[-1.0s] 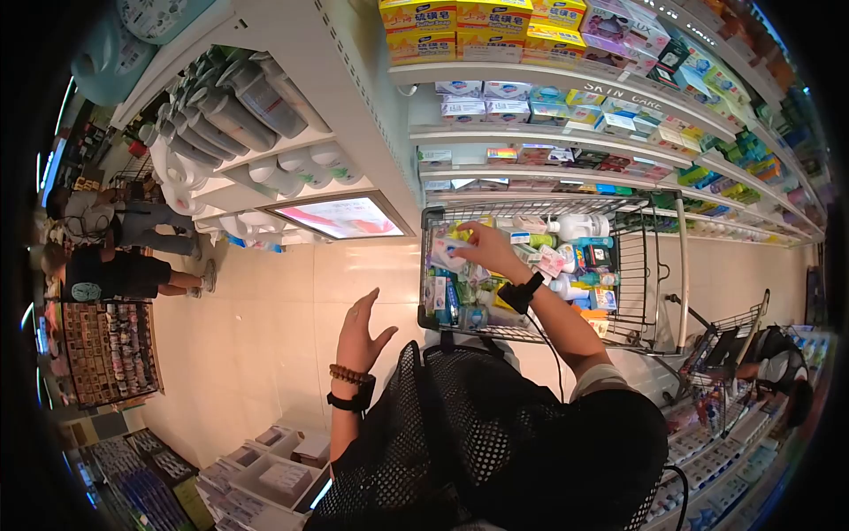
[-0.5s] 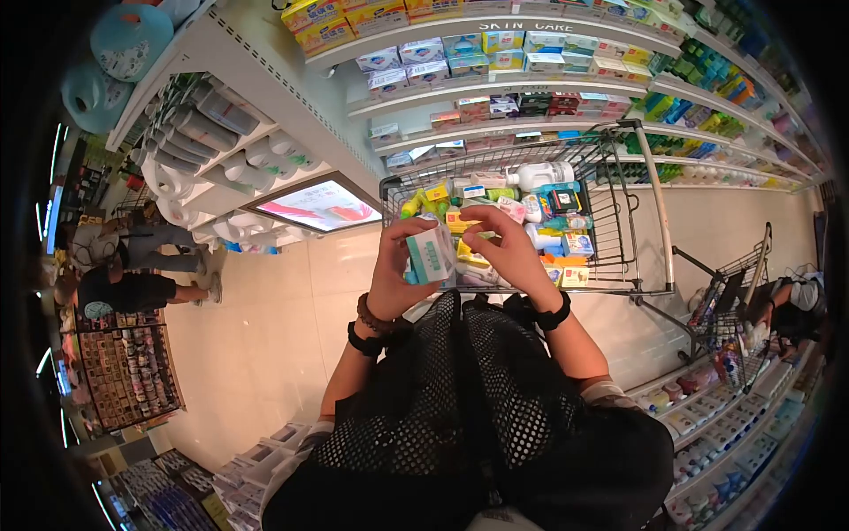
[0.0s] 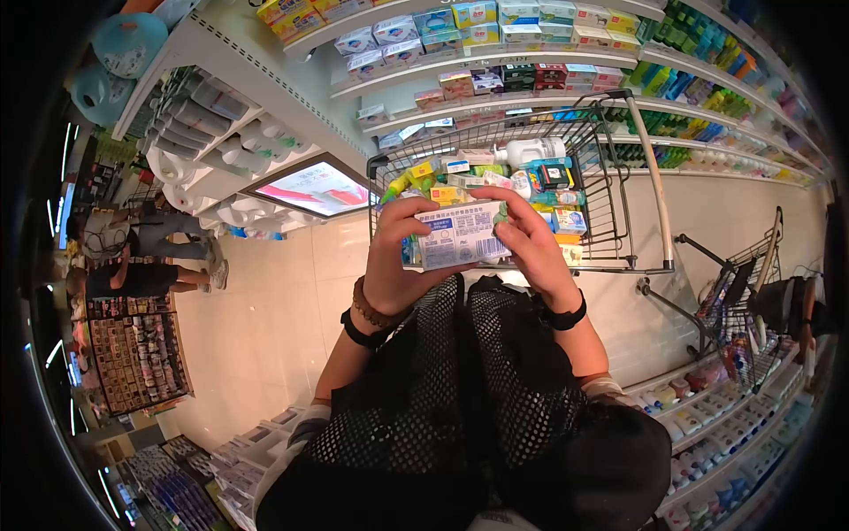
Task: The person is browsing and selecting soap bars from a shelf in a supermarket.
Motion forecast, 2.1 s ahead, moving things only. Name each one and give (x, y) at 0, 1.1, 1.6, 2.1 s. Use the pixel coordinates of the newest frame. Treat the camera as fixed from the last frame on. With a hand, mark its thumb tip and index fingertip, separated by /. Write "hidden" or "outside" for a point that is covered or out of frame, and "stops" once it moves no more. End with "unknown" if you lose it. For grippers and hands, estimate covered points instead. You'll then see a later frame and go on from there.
white and green soap box: (459, 235) (412, 199) stops
left hand: (466, 262)/(430, 219) (335, 258)/(325, 267) (333, 270)/(324, 277) (336, 278)/(326, 285)
right hand: (498, 222)/(477, 190) (422, 229)/(407, 223) (447, 108)/(444, 90) (454, 83)/(448, 77)

